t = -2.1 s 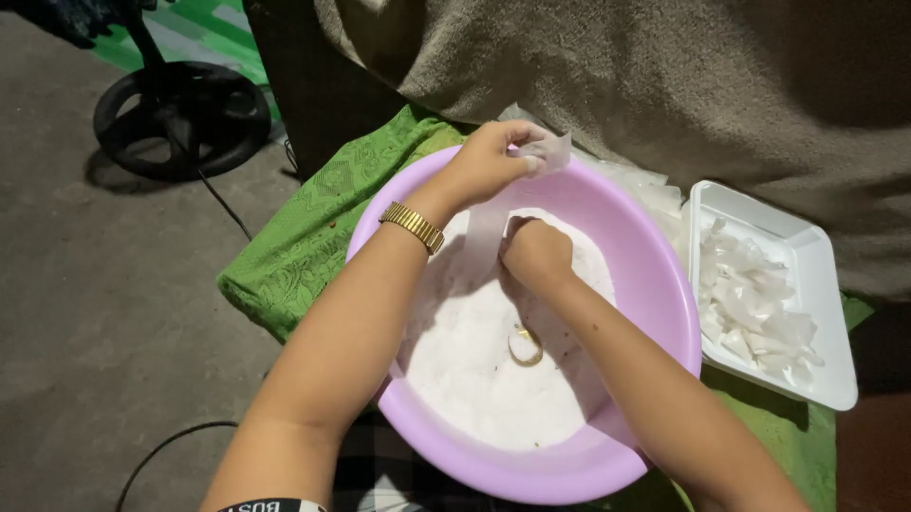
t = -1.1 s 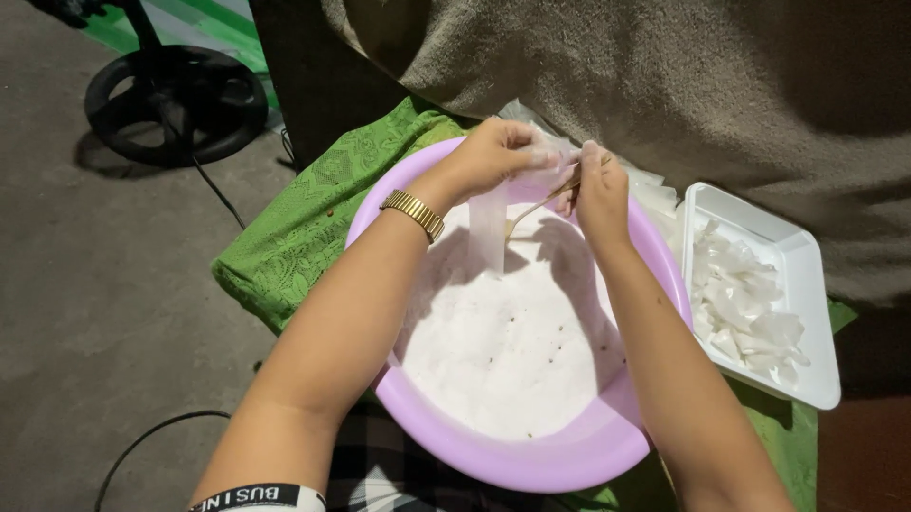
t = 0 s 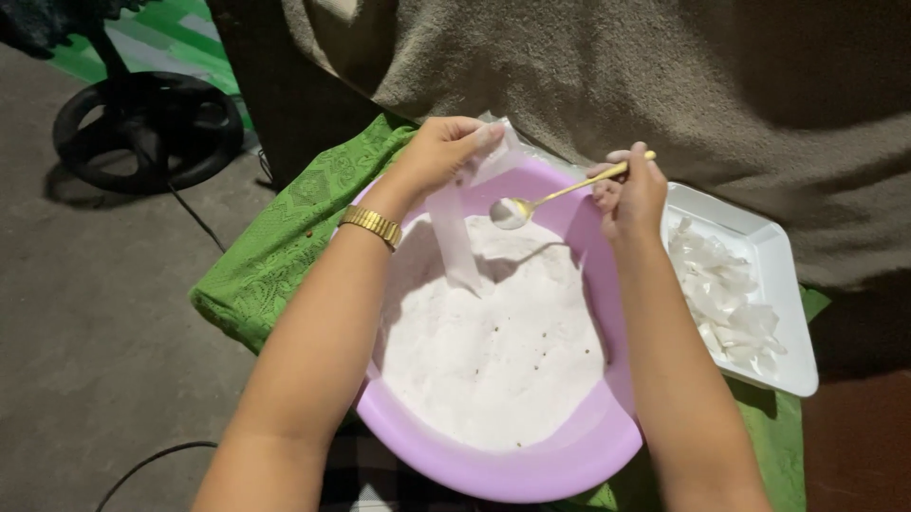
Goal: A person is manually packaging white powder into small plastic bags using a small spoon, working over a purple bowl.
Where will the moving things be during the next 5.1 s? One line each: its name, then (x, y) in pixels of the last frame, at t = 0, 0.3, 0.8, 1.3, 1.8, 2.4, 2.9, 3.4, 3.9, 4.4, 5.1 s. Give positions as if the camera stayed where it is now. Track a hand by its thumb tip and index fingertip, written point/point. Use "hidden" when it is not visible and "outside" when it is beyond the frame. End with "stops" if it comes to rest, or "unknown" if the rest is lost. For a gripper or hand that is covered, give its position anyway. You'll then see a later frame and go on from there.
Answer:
small gold spoon: (564, 191) (569, 217) (512, 313) (512, 313) (512, 313) (512, 313) (512, 313) (512, 313) (510, 288) (517, 231) (552, 208)
narrow clear plastic bag: (454, 199) (477, 170) (514, 150) (525, 170) (477, 181) (500, 245) (541, 193) (490, 170) (453, 162) (453, 176) (451, 180)
left hand: (502, 135)/(499, 148) (501, 100)/(506, 90) (534, 103)/(531, 78) (522, 265)/(528, 254) (532, 289)/(538, 279) (551, 210)/(564, 202) (521, 260)/(521, 257) (497, 110)/(483, 131) (490, 90)/(448, 137) (501, 142)/(494, 139) (502, 150)/(494, 157)
right hand: (641, 143)/(615, 156) (627, 138)/(600, 162) (531, 173)/(510, 259) (567, 159)/(564, 148) (498, 204)/(494, 194) (487, 215)/(479, 214) (549, 162)/(561, 138) (492, 208)/(482, 205) (511, 226)/(505, 217) (542, 172)/(534, 184) (612, 158)/(601, 169)

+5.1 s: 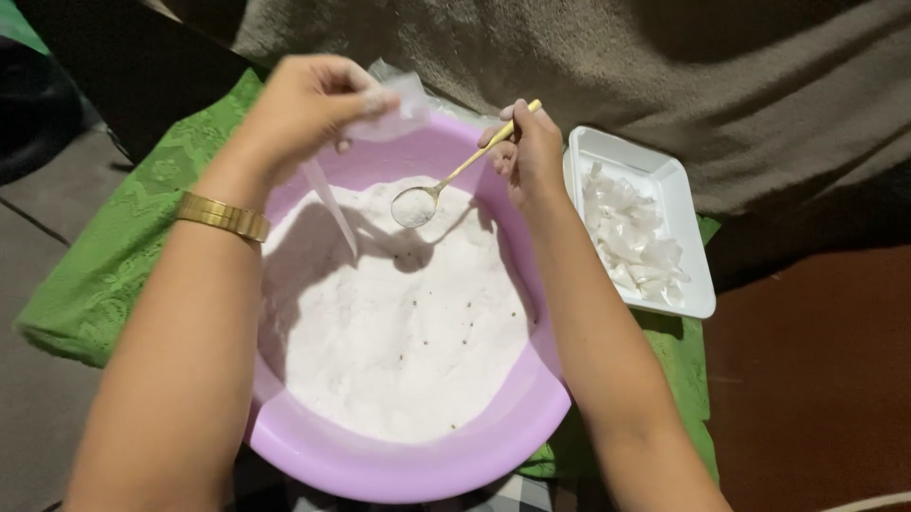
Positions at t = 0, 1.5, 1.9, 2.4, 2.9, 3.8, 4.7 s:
small gold spoon: (461, 166) (484, 157) (481, 160) (481, 158) (490, 148) (523, 122) (528, 120)
narrow clear plastic bag: (335, 145) (383, 239) (535, 231) (384, 222) (386, 178) (358, 184) (353, 171)
left hand: (391, 103)/(383, 112) (452, 245)/(453, 253) (556, 216)/(530, 227) (338, 137)/(343, 116) (449, 129)/(428, 124) (415, 161)/(416, 133) (412, 100)/(412, 129)
right hand: (520, 103)/(509, 116) (544, 96)/(527, 112) (541, 97)/(525, 112) (541, 99)/(522, 113) (558, 96)/(542, 107) (614, 79)/(591, 90) (623, 81)/(596, 91)

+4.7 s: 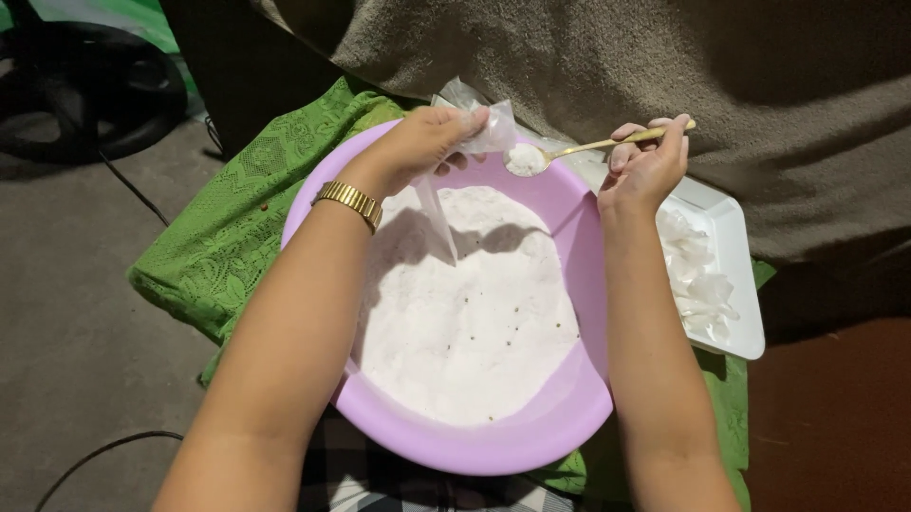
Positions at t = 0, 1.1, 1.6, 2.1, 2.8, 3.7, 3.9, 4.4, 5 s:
small gold spoon: (592, 145) (604, 141) (614, 126) (625, 124) (542, 218) (480, 273) stops
narrow clear plastic bag: (430, 174) (439, 181) (453, 184) (449, 208) (444, 233) (440, 219) (441, 197) (470, 153) (527, 150)
left hand: (492, 116)/(486, 143) (494, 142)/(485, 164) (496, 150)/(490, 167) (491, 140)/(495, 154) (459, 226)/(455, 215) (443, 213)/(445, 208) (471, 190)/(475, 182) (503, 108)/(504, 95) (526, 164)/(545, 139)
right hand: (690, 117)/(662, 124) (718, 114)/(685, 120) (724, 90)/(691, 99) (753, 109)/(719, 106) (562, 127)/(561, 132) (496, 162)/(492, 165) (509, 151)/(504, 161) (531, 130)/(537, 101) (581, 101)/(574, 110)

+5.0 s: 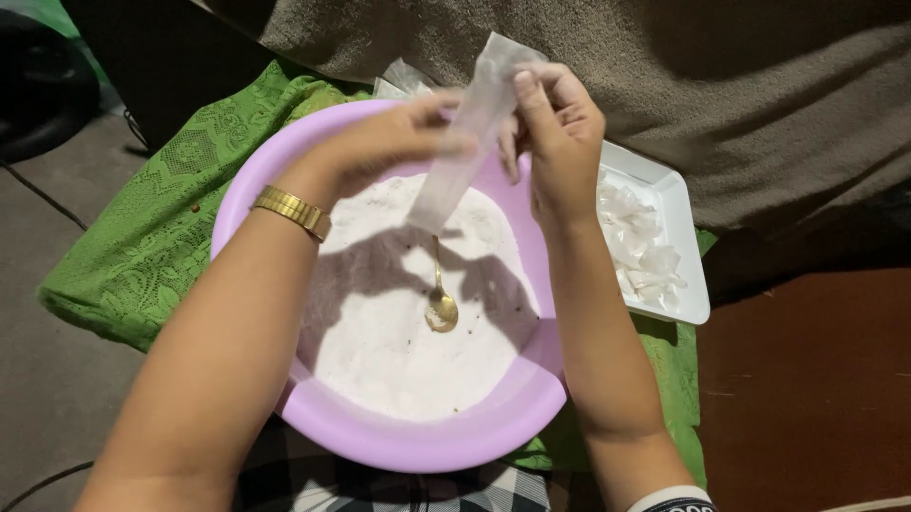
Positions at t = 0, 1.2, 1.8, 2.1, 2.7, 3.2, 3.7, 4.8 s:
narrow clear plastic bag: (473, 131) (437, 131) (469, 92) (445, 94) (440, 109) (504, 107) hidden hidden
left hand: (473, 146)/(491, 119) (442, 125)/(454, 117) (438, 130)/(432, 126) (457, 110)/(454, 122) (445, 108)/(432, 128) (478, 158)/(480, 122) (451, 120)/(441, 82) (443, 96)/(413, 52)
right hand: (523, 77)/(516, 88) (462, 113)/(459, 104) (444, 118)/(446, 119) (469, 101)/(527, 45) (454, 110)/(458, 110) (567, 91)/(583, 72) (639, 87)/(687, 80) (477, 80)/(467, 70)

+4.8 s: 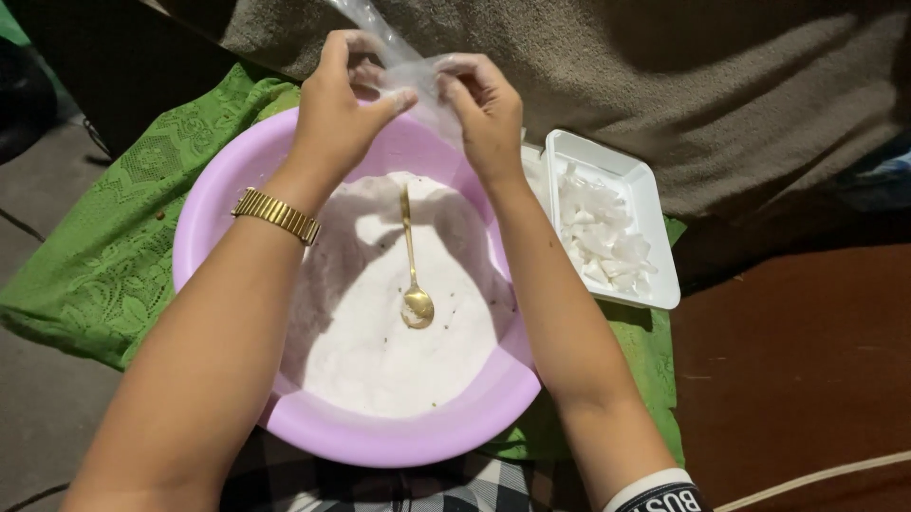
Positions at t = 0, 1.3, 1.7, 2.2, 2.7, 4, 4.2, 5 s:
small gold spoon: (411, 260) (411, 260) (411, 260) (410, 256) (434, 131) (460, 138) (500, 117) (537, 101)
clear plastic bag: (410, 80) (467, 137) (386, 125) (354, 109) (353, 143) (327, 151) (326, 161) (356, 168)
left hand: (412, 98)/(379, 54) (430, 190)/(425, 209) (385, 44)/(387, 70) (345, 15)/(340, 75) (373, 69)/(364, 47) (388, 76)/(319, 112) (390, 95)/(322, 119) (395, 99)/(404, 107)
right hand: (445, 81)/(434, 71) (470, 88)/(470, 77) (377, 170)/(378, 171) (383, 192)/(390, 208) (468, 85)/(447, 92) (517, 89)/(494, 105) (568, 83)/(544, 93) (625, 71)/(602, 76)

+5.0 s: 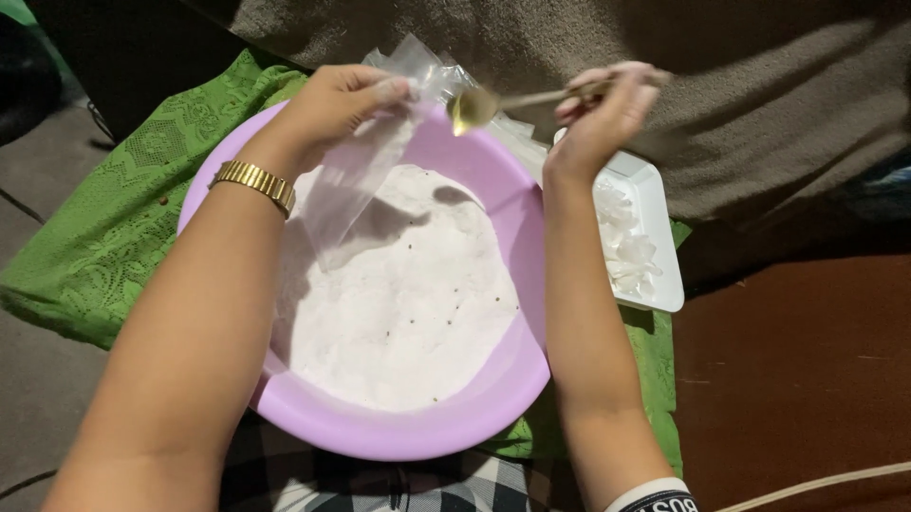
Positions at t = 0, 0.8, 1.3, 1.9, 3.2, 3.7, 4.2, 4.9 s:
small gold spoon: (549, 97) (473, 147) (553, 89) (470, 203) (418, 254) stops
clear plastic bag: (364, 159) (365, 153) (373, 155) (383, 123) (463, 91) (418, 130) (456, 133) (409, 108)
left hand: (406, 91)/(415, 99) (409, 76)/(358, 120) (423, 94)/(360, 125) (417, 72)/(412, 65) (450, 108)/(436, 138) (430, 124)/(392, 145) (422, 134)/(408, 157) (431, 86)/(428, 84)
right hand: (640, 70)/(616, 74) (513, 89)/(502, 110) (651, 64)/(622, 76) (472, 121)/(466, 118) (530, 59)/(516, 47) (442, 131)/(430, 142) (509, 90)/(519, 102) (403, 126)/(392, 161)

